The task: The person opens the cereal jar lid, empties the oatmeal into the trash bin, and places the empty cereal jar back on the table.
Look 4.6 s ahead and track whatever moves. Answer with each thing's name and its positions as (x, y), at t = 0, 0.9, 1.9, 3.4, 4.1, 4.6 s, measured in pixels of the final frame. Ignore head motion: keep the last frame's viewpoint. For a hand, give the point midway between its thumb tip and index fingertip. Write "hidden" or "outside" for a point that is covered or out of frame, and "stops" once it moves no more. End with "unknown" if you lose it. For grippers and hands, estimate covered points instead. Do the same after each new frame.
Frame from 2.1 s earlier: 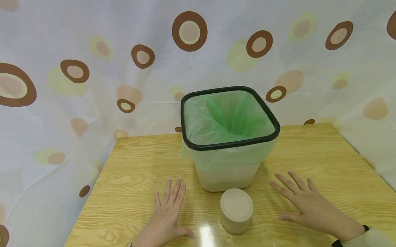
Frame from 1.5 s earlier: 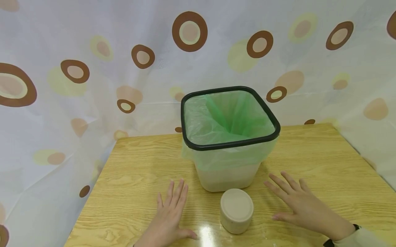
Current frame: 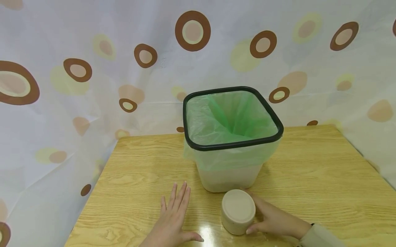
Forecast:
clear glass oatmeal jar: (238, 219) (233, 220) (225, 220) (216, 221) stops
round beige jar lid: (238, 207) (234, 206) (225, 208) (216, 209) (213, 210) (212, 211)
left hand: (200, 208) (202, 208) (205, 208) (211, 209) (216, 207) (222, 209)
right hand: (246, 205) (238, 207) (230, 208) (221, 209) (218, 209) (217, 207)

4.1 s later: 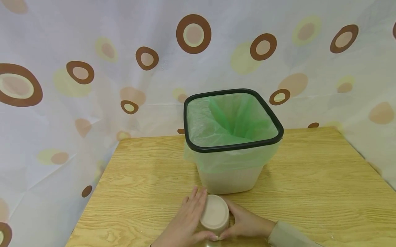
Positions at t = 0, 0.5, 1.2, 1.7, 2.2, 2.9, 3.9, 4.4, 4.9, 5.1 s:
left hand: (216, 208) (222, 210) (229, 210) (227, 206) (225, 212) (226, 207) (228, 208) (228, 210) stops

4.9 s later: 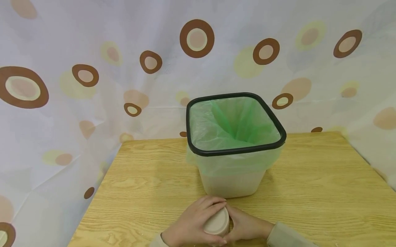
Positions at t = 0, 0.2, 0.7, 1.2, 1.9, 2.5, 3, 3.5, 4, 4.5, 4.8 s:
left hand: (230, 218) (230, 217) (231, 214) (230, 213) (230, 215) (229, 212) (229, 209) (230, 216) (230, 214) (229, 210) (229, 209)

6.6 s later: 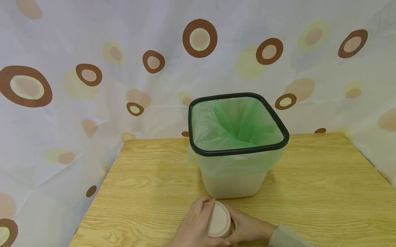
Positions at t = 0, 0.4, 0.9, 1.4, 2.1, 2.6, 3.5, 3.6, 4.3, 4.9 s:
round beige jar lid: (215, 219) (215, 219) (215, 219) (214, 217) (198, 216) (187, 215) (179, 213) (178, 213) (176, 216) (177, 221)
left hand: (225, 214) (226, 216) (224, 213) (223, 211) (209, 209) (199, 207) (191, 203) (189, 203) (188, 206) (188, 214)

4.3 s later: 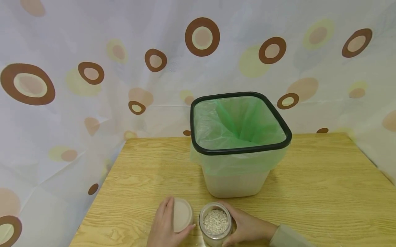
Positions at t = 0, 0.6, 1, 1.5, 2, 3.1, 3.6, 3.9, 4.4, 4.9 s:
clear glass oatmeal jar: (215, 224) (215, 224) (215, 224) (215, 224) (215, 224) (215, 224) (216, 224) (217, 225) (226, 222) (244, 216)
round beige jar lid: (178, 215) (178, 220) (180, 223) (181, 225) (183, 228) (184, 231) stops
left hand: (190, 205) (190, 213) (191, 217) (193, 219) (195, 221) (193, 226) (191, 217) (191, 216) (190, 205) (187, 197)
right hand: (221, 216) (221, 217) (221, 216) (221, 216) (221, 216) (221, 216) (220, 217) (220, 216) (229, 215) (244, 207)

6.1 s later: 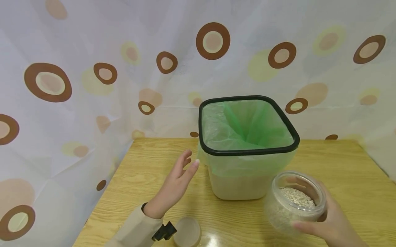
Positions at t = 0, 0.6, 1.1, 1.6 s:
clear glass oatmeal jar: (295, 204) (312, 195) (324, 187) (338, 172)
left hand: (199, 153) (208, 133) (209, 128) (209, 129)
right hand: (294, 194) (308, 186) (319, 178) (329, 166)

